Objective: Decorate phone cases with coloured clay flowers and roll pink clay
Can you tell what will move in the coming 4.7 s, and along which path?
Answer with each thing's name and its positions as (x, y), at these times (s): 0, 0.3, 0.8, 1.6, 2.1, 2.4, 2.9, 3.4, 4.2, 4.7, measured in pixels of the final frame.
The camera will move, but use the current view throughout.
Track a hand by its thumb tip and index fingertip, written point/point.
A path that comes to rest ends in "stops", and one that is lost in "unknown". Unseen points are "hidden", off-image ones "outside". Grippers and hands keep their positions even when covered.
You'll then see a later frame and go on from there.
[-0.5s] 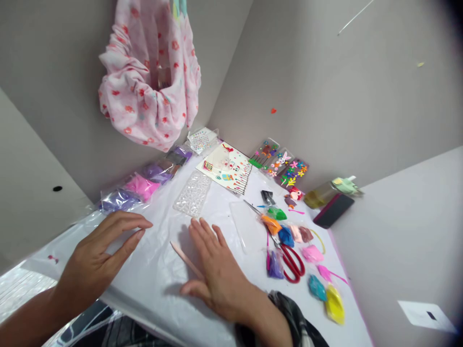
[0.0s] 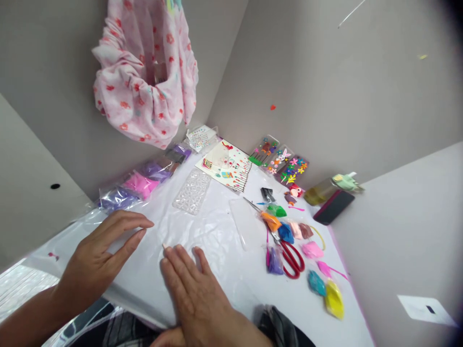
pale pink clay roll: (164, 247) (172, 249) (195, 256) (181, 273) (200, 260) (178, 258) (205, 257) (199, 252) (209, 246) (194, 253)
left hand: (140, 232)/(147, 227) (161, 240)/(169, 229) outside/(199, 253) outside/(185, 258) (202, 312)/(213, 234) outside/(214, 281) (211, 295)/(221, 233) (191, 299)/(199, 235) (212, 285)/(216, 229) outside/(225, 278)
right hand: outside/(167, 256) (162, 338)/(177, 248) outside/(194, 261) (227, 281)/(239, 230) (240, 270)/(249, 226) (243, 272)/(249, 227) (248, 257)/(251, 225) (240, 263)/(243, 229) (246, 258)/(248, 229) (255, 261)/(255, 230)

